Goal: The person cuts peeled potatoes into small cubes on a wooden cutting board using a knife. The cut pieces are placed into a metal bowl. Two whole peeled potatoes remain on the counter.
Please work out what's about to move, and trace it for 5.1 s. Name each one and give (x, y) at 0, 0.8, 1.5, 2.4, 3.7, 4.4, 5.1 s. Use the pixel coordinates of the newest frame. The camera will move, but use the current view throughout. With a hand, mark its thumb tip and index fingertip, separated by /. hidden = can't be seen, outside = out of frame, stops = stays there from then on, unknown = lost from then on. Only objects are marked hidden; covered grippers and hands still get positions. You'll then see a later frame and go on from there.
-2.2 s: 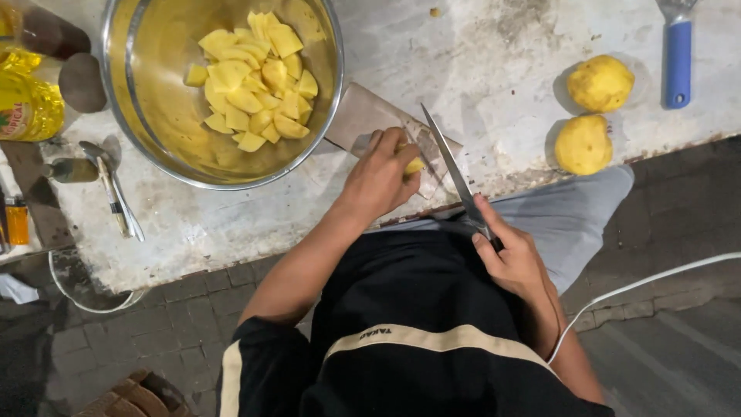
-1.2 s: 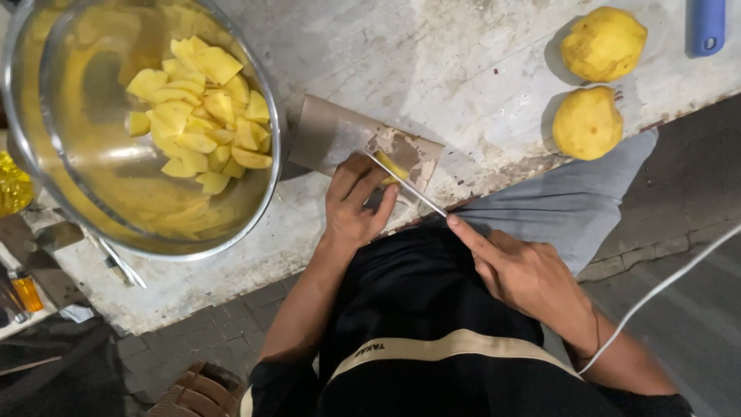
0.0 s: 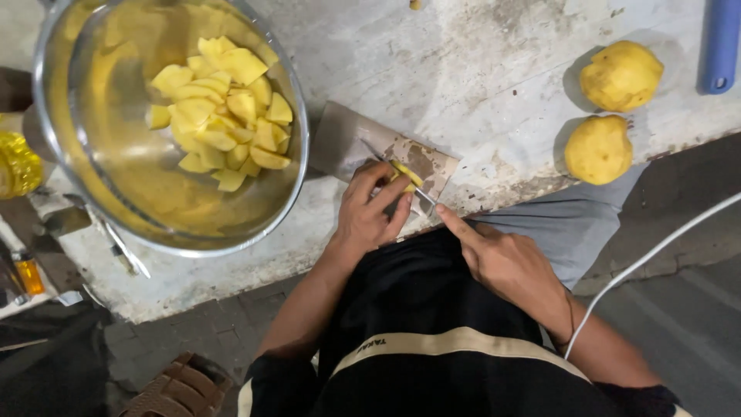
kitchen knife with black handle: (431, 200) (458, 228) (501, 236) (477, 228) (471, 224) (457, 227) (455, 223)
peeled potato wedge: (404, 176) (405, 198) (408, 187) (392, 217) (397, 182) (418, 206) (422, 198)
left hand: (407, 193)/(410, 180) (412, 204)/(421, 189) (417, 192)/(427, 185) (248, 189)/(229, 160) (393, 182)/(404, 170) (424, 206)/(424, 195) (420, 197)/(428, 187)
right hand: (470, 247)/(438, 206) (502, 279)/(476, 238) (538, 290)/(523, 250) (510, 276)/(497, 236) (495, 271)/(491, 230) (482, 272)/(470, 237) (483, 271)/(468, 231)

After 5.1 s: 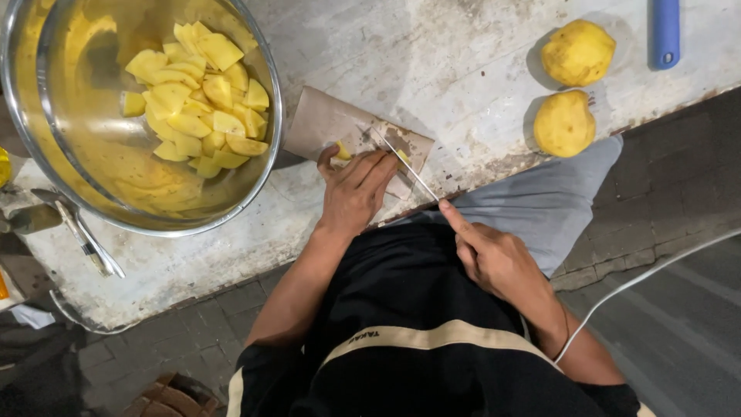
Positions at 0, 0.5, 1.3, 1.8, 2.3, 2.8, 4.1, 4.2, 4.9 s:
kitchen knife with black handle: (433, 196) (434, 194) (434, 198) (431, 188) (424, 190) (464, 182) (441, 197) (439, 199) (434, 193)
peeled potato wedge: (397, 159) (400, 161) (398, 162) (394, 161) (398, 174) (398, 171) (382, 180) (386, 174) (385, 166)
left hand: (396, 163)/(403, 152) (393, 169)/(397, 161) (392, 165)/(395, 160) (391, 165)/(393, 163) (388, 167)/(393, 167) (422, 189)/(400, 176) (349, 205)/(357, 192) (388, 185)/(390, 176) (385, 168)/(389, 163)
right hand: (463, 242)/(446, 202) (469, 241)/(447, 200) (468, 243)/(443, 202) (468, 225)/(443, 187) (463, 231)/(433, 195) (482, 229)/(474, 186) (467, 237)/(454, 205) (467, 237)/(451, 208) (472, 232)/(446, 200)

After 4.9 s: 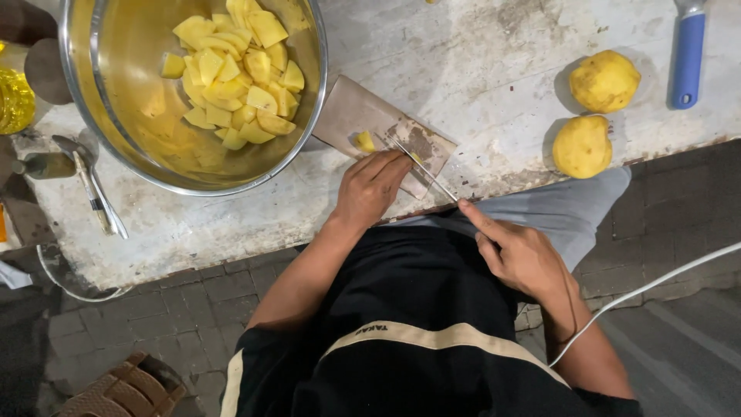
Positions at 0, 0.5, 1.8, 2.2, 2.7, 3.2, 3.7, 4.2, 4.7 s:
small potato chunk: (365, 141) (365, 141) (406, 157) (406, 158) (403, 158) (406, 159) (401, 161) (395, 164) (400, 158)
left hand: (409, 161)/(414, 157) (419, 159)/(428, 157) (410, 166)/(405, 148) (406, 163)/(406, 152) (405, 162)/(404, 151) (404, 165)/(401, 152) (418, 173)/(425, 170) (380, 178)/(386, 176) (395, 162)/(398, 158)
right hand: (482, 238)/(462, 202) (486, 240)/(462, 202) (467, 240)/(462, 200) (465, 241)/(453, 206) (466, 240)/(447, 199) (471, 243)/(448, 198) (495, 243)/(467, 211) (464, 240)/(448, 207) (467, 238)/(445, 201)

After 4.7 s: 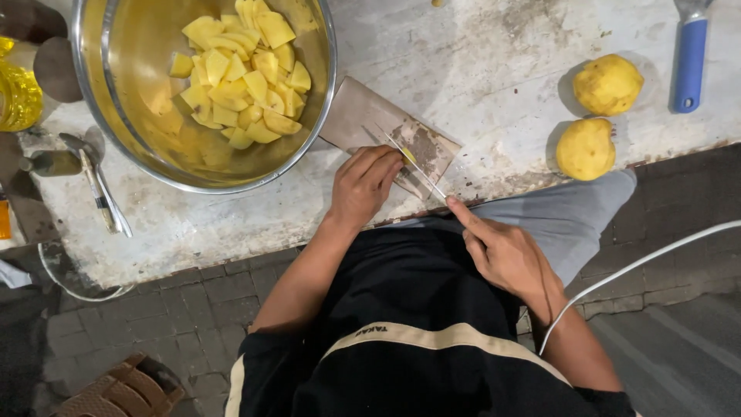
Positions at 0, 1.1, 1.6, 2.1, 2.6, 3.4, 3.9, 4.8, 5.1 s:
kitchen knife with black handle: (440, 193) (571, 190) (666, 166) (672, 132) (664, 186) (454, 179) (444, 193) (435, 185) (416, 162)
peeled yellow potato: (608, 85) (608, 85) (608, 85) (608, 85) (608, 87) (413, 157) (410, 156) (407, 144) (406, 144)
left hand: (400, 160)/(403, 156) (288, 138)/(265, 127) (627, 406)/(608, 382) unknown
right hand: (471, 237)/(449, 200) (565, 242)/(587, 205) (619, 199)/(672, 168) (608, 188)/(671, 157) (610, 240)/(663, 212) (472, 235)/(472, 191) (469, 250)/(458, 211) (463, 242)/(447, 199) (447, 216)/(427, 178)

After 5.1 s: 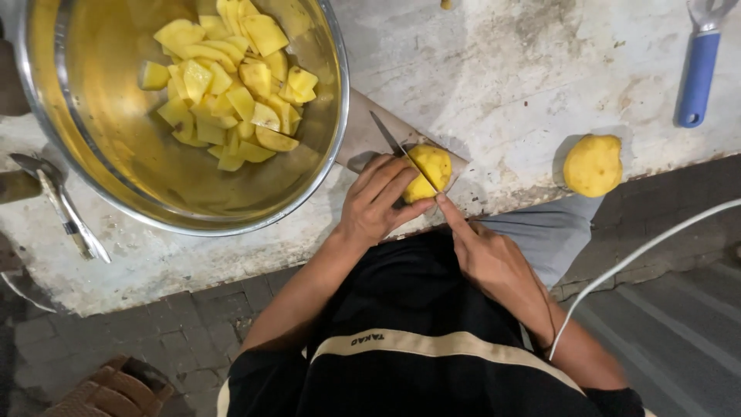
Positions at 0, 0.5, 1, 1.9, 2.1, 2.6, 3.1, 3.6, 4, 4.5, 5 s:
kitchen knife with black handle: (428, 182) (453, 193) (461, 214) (449, 223) (443, 215) (432, 204) (440, 208) (521, 250) (470, 224) (467, 210) (458, 208)
peeled yellow potato: (424, 171) (403, 179) (414, 188) (414, 184) (411, 179) (413, 187) (415, 180) (408, 186) (398, 173) (401, 176) (404, 173)
peeled potato half: hidden (442, 156) (442, 156) (442, 156) (442, 156) (442, 156) (442, 156) (442, 156) (443, 154) (453, 138) (453, 138)
left hand: (436, 195)/(420, 171) (422, 196)/(407, 173) (425, 205)/(429, 181) (425, 200)/(414, 184) (423, 197)/(411, 181) (424, 203)/(411, 186) (421, 211)/(447, 198) (420, 214)/(431, 171) (424, 184)/(395, 159) (407, 189)/(392, 169) (412, 190)/(397, 165)
right hand: (461, 238)/(441, 200) (481, 256)/(471, 209) (484, 270)/(478, 225) (484, 277)/(463, 233) (478, 269)/(456, 228) (465, 251)/(443, 209) (476, 251)/(451, 213) (553, 305)/(538, 261) (495, 278)/(489, 236) (489, 268)/(481, 223) (482, 263)/(470, 223)

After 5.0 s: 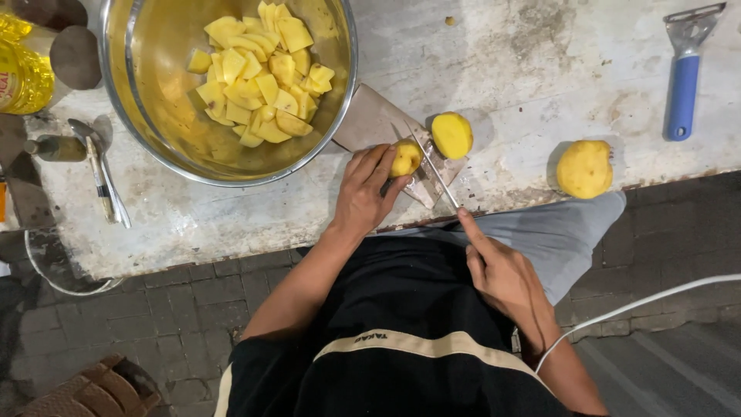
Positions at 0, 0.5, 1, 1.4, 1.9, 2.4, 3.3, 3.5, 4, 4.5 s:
kitchen knife with black handle: (452, 197) (437, 198) (431, 190) (421, 182) (426, 185) (449, 192) (452, 200) (454, 199) (453, 198) (448, 193)
small worn cutting board: (398, 145) (398, 145) (398, 145) (398, 145) (398, 145) (390, 133) (394, 128) stops
peeled yellow potato: (403, 159) (403, 156) (400, 151) (399, 148) (400, 156) (392, 150) (401, 146) (404, 151) (414, 160) (410, 174)
left hand: (408, 174)/(395, 147) (405, 173)/(398, 155) (405, 168)/(398, 153) (403, 165)/(396, 150) (401, 170)/(393, 154) (392, 169)/(388, 129) (405, 162)/(408, 129) (422, 168)/(398, 131) (398, 172)/(425, 147) (418, 185)/(412, 162)
right hand: (473, 252)/(462, 210) (467, 252)/(451, 212) (463, 244)/(446, 202) (455, 236)/(434, 193) (454, 231)/(433, 186) (470, 245)/(461, 197) (474, 258)/(468, 209) (473, 257)/(466, 206) (472, 253)/(465, 202) (467, 250)/(461, 205)

